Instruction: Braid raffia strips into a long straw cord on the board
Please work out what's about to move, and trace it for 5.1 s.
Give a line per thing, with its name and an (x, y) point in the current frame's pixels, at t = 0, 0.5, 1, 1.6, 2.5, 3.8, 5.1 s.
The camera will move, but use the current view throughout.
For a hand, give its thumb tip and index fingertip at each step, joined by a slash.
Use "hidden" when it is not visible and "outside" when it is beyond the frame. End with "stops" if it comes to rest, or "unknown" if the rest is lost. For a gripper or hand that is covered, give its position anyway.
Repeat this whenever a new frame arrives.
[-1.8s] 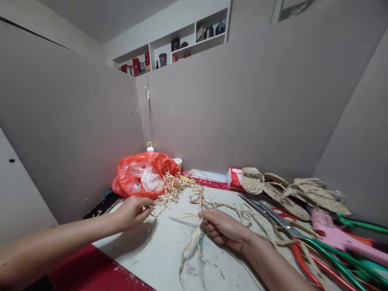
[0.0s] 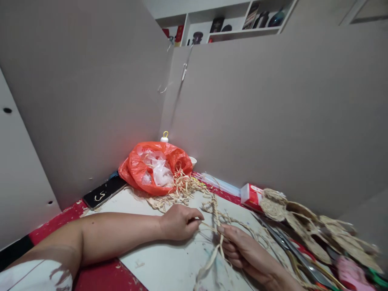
left hand: (198, 222)/(204, 222) (199, 230)/(206, 227) (199, 228)/(205, 225) (199, 228)/(205, 225) (205, 218)/(208, 208) unknown
right hand: (217, 224)/(228, 237) (220, 227)/(232, 244) (219, 227)/(229, 241) (217, 227)/(229, 242) (218, 225)/(229, 238) stops

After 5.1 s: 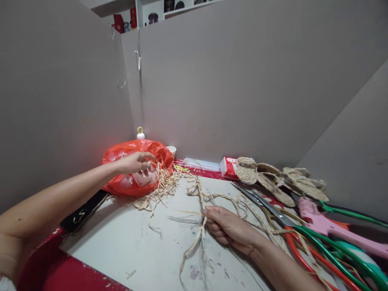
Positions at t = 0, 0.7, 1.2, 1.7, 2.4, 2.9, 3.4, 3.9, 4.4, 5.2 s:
long raffia strip: hidden hidden (169, 134) (158, 220) (153, 225) (153, 227) (151, 203) (147, 203) (175, 222) (189, 219)
left hand: (153, 166)/(156, 162) (167, 154)/(165, 151) (160, 133)/(162, 136) (159, 201)/(159, 202) (164, 190)/(163, 194) (158, 226)/(154, 229) (160, 191)/(161, 192) (166, 182)/(161, 187) (190, 223)/(182, 228) (183, 216)/(183, 222)
right hand: (200, 210)/(212, 220) (201, 210)/(214, 221) (201, 209)/(213, 222) (201, 209)/(214, 221) (201, 209)/(214, 221) (201, 210)/(214, 222) (200, 209)/(214, 222) (200, 210)/(213, 221) (201, 205)/(213, 217) (198, 208)/(204, 221)

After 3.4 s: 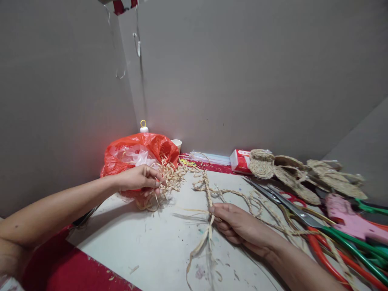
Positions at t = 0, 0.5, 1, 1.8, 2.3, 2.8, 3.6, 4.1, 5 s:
long raffia strip: (153, 199) (148, 199) (179, 219) (193, 216) (195, 210) (179, 208) hidden hidden hidden
left hand: (162, 186)/(164, 187) (169, 177)/(163, 182) (195, 221)/(186, 225) (188, 212)/(187, 219) (187, 210)/(187, 218) (161, 193)/(155, 198) (205, 213)/(202, 222) (202, 211)/(204, 222) (206, 216)/(208, 226)
right hand: (206, 206)/(222, 220) (206, 207)/(221, 219) (207, 202)/(221, 214) (204, 204)/(211, 218) (202, 205)/(215, 221) (203, 204)/(217, 219) (204, 204)/(217, 218) (205, 208)/(212, 223) (198, 207)/(211, 222)

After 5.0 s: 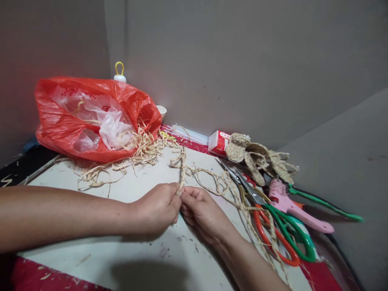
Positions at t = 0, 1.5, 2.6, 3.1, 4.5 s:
left hand: (180, 198)/(180, 209) (177, 196)/(177, 206) (180, 194)/(173, 202) (186, 195)/(182, 206) (175, 203)/(176, 213)
right hand: (174, 189)/(185, 204) (177, 196)/(179, 209) (178, 200)/(182, 216) (167, 229)/(163, 234) (174, 192)/(178, 207)

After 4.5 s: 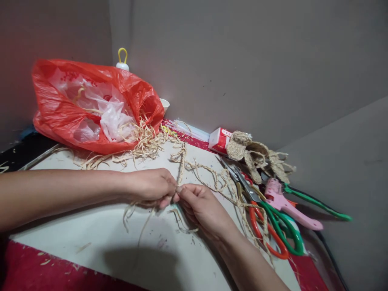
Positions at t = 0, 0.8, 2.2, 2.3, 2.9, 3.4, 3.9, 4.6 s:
left hand: (175, 196)/(176, 206) (174, 175)/(173, 181) (178, 191)/(173, 199) (180, 192)/(174, 199) (182, 194)/(178, 203) (184, 193)/(181, 204) (182, 198)/(180, 208) (136, 160)/(123, 165)
right hand: (175, 186)/(178, 201) (177, 187)/(178, 196) (182, 194)/(190, 211) (179, 196)/(184, 212) (173, 209)/(170, 211) (187, 179)/(186, 190) (177, 187)/(180, 205) (185, 187)/(201, 202)

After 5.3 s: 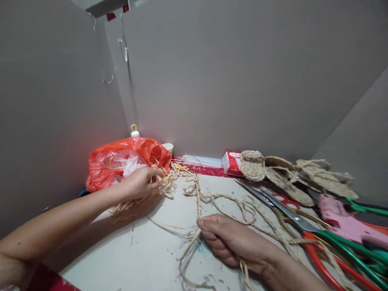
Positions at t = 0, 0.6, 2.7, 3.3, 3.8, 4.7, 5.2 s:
tangled bunch of loose raffia: (161, 183) (159, 183) (153, 183) (154, 188) (155, 186) (157, 183) (157, 183)
left hand: (160, 185)/(164, 182) (150, 195)/(146, 202) (142, 139)/(143, 140) (153, 184)/(152, 181) (149, 185)/(147, 188) unknown

